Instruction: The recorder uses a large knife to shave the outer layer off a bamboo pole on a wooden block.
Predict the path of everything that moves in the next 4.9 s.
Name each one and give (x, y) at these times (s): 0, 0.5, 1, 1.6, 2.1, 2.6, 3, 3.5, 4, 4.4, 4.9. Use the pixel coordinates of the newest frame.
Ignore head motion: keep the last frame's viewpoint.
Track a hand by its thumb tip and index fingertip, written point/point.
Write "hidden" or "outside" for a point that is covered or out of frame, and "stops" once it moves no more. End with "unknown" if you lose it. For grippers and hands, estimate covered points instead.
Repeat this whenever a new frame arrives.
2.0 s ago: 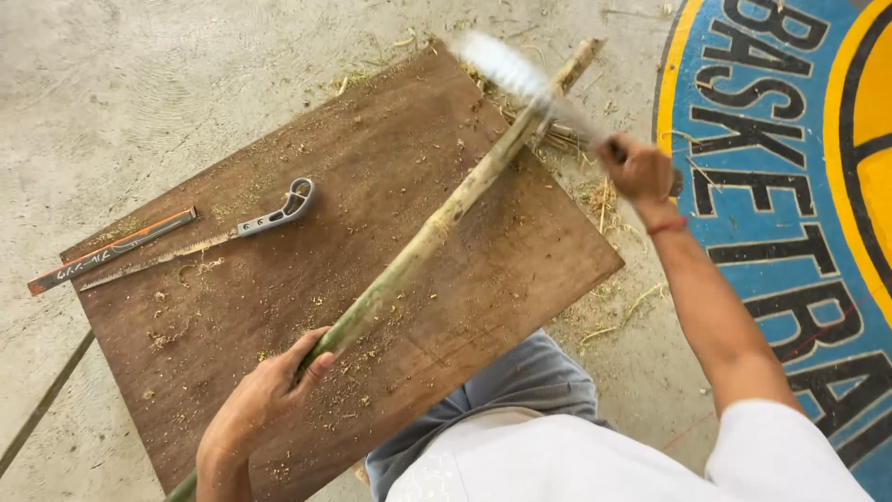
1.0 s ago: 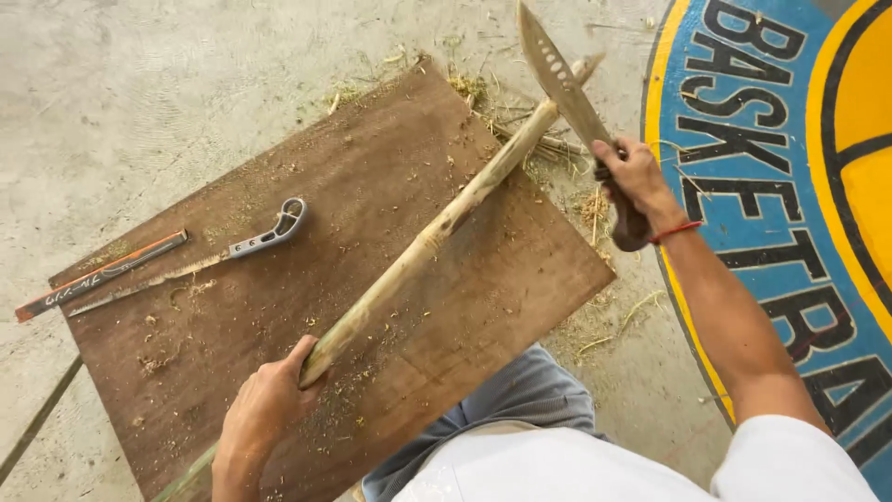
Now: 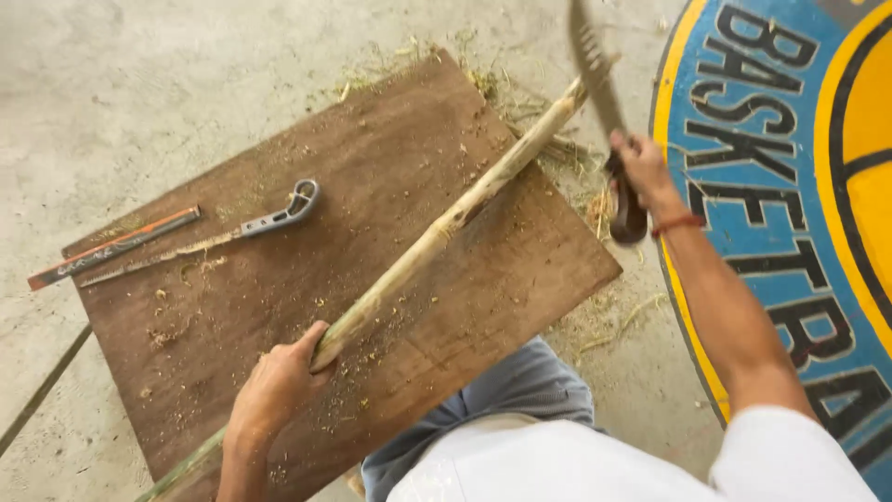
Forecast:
large knife with perforated blade: (609, 114) (605, 121) (587, 140) (619, 104) (594, 125) (612, 121) (631, 98) (619, 110) (639, 76) (598, 126) (602, 116)
bamboo pole: (390, 282) (392, 291) (395, 285) (390, 272) (390, 279) (393, 275) (391, 269) (387, 272) (381, 260) (387, 269) (389, 262)
left hand: (336, 362)/(326, 323) (327, 363)/(327, 328) (331, 362)/(330, 320) (323, 342)/(325, 312) (324, 339)/(323, 319) (317, 332)/(322, 315) (329, 342)/(325, 312) (342, 338)/(324, 305) (345, 336)/(325, 315) (348, 335)/(326, 315) (361, 333)/(343, 319)
right hand: (610, 139)/(608, 152) (624, 129)/(626, 144) (614, 137)/(612, 149) (626, 123)/(625, 139) (617, 123)/(618, 141) (633, 129)/(636, 146) (640, 124)/(644, 143) (627, 129)/(630, 146) (627, 120)/(629, 133) (620, 129)/(623, 148) (610, 142)/(610, 162)

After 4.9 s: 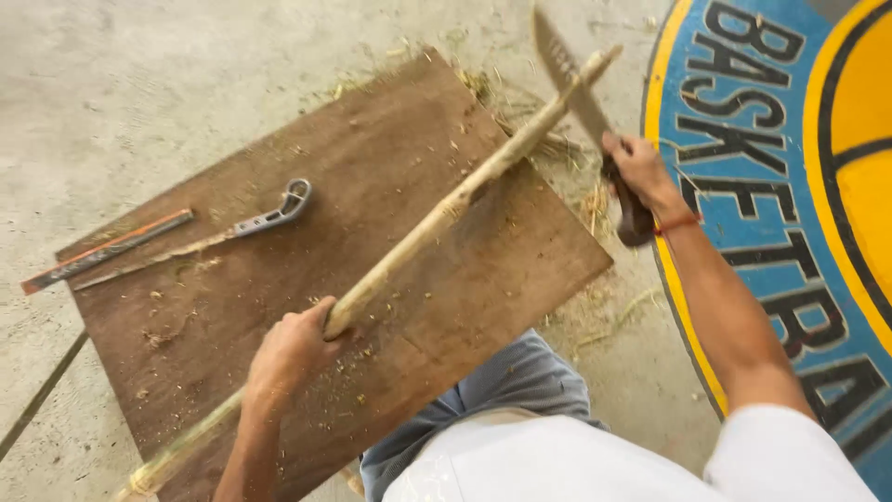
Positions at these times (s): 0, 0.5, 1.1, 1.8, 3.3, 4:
large knife with perforated blade: (591, 120) (589, 175) (609, 124) (580, 142) (553, 184) (555, 166)
bamboo pole: (386, 265) (408, 260) (394, 284) (387, 285) (389, 286) (391, 295)
left hand: (358, 335)/(341, 322) (388, 322)/(358, 324) (364, 350)/(326, 352) (355, 350)/(321, 354) stops
right hand: (600, 145)/(601, 164) (621, 186)/(622, 202) (620, 140)/(622, 159) (607, 151)/(609, 170) (585, 205)/(614, 206) (588, 176)/(615, 181)

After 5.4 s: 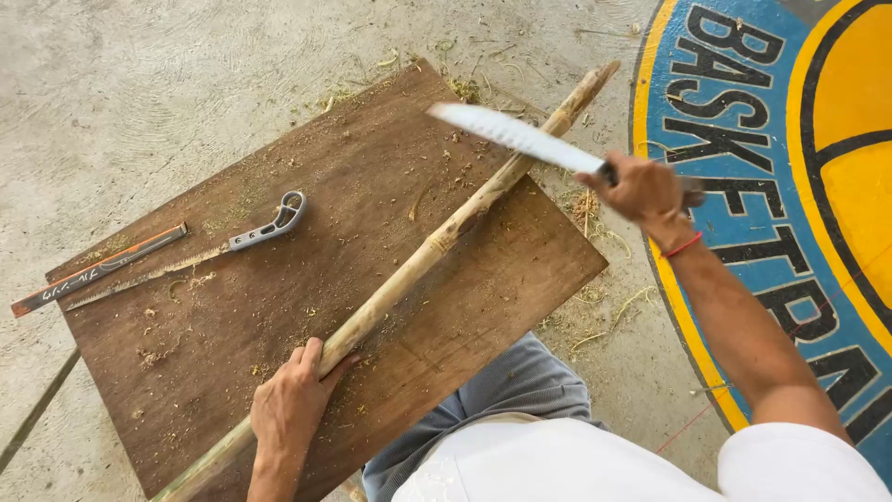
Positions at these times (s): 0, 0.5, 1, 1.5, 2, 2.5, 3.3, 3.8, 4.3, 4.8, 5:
large knife with perforated blade: (563, 155) (585, 126) (618, 111) (619, 124) (585, 144) (612, 117) (621, 131) (619, 143) (615, 155) (611, 160) (622, 143)
left hand: (350, 366)/(316, 359) (351, 362)/(315, 358) (351, 363)/(315, 356) (345, 365)/(312, 355) (343, 363)/(313, 354) (333, 365)/(304, 350) (317, 354)/(289, 341) (322, 352)/(295, 332) (331, 354)/(303, 333) stops
right hand: (582, 188)/(610, 184) (597, 164)/(621, 174) (626, 133)/(626, 150) (619, 148)/(628, 168) (602, 159)/(608, 174) (616, 138)/(619, 156) (620, 152)/(625, 171) (619, 162)/(624, 183) (624, 172)/(629, 191) stops

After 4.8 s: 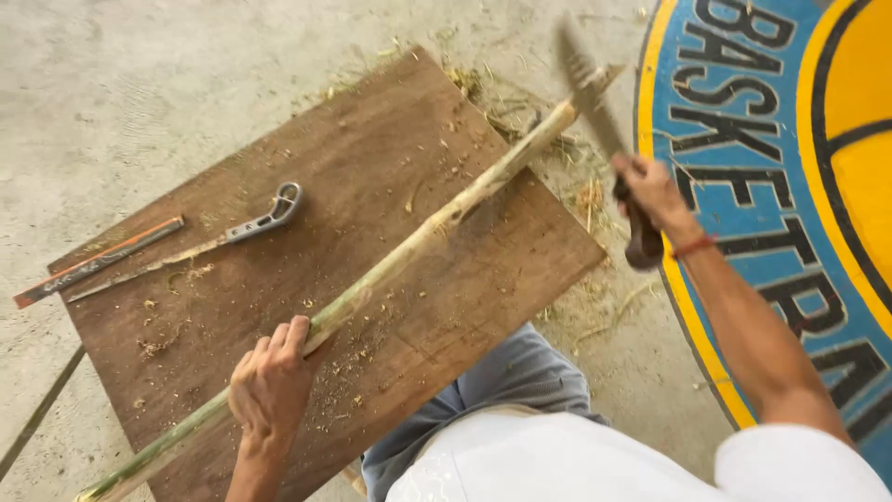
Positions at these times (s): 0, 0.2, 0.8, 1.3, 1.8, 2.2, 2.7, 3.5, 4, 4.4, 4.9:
large knife with perforated blade: (609, 139) (620, 121) (608, 142) (613, 118) (586, 122) (595, 123) (579, 146) (568, 137) (575, 118) (553, 140) (573, 113)
bamboo pole: (375, 278) (376, 274) (383, 275) (378, 269) (374, 274) (377, 274) (379, 282) (396, 273) (397, 277) (394, 285) (389, 287)
left hand: (328, 344)/(298, 327) (331, 342)/(301, 330) (338, 343)/(308, 338) (322, 335)/(300, 319) (322, 339)/(299, 322) (324, 344)/(298, 321) (325, 341)/(301, 320) (360, 339)/(332, 325) (356, 353)/(329, 337) (353, 352)/(323, 338) (349, 358)/(318, 340)
right hand: (621, 150)/(622, 168) (622, 149)/(624, 168) (614, 154)/(616, 173) (606, 143)/(614, 164) (598, 142)/(602, 158) (605, 136)/(610, 159) (594, 148)/(601, 170) (585, 165)/(595, 150) (582, 150)/(612, 166) (570, 151)/(598, 156) (575, 149)/(601, 157)

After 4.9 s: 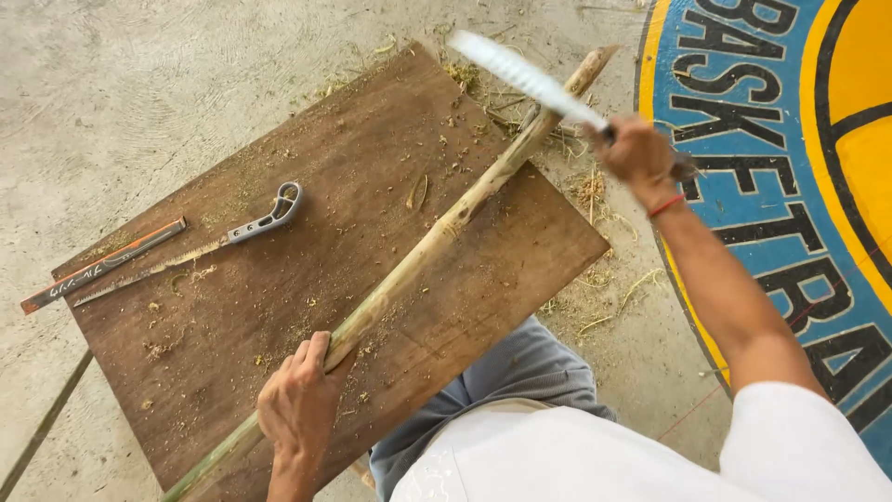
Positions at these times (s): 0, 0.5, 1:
large knife with perforated blade: (574, 109) (553, 145) (582, 113)

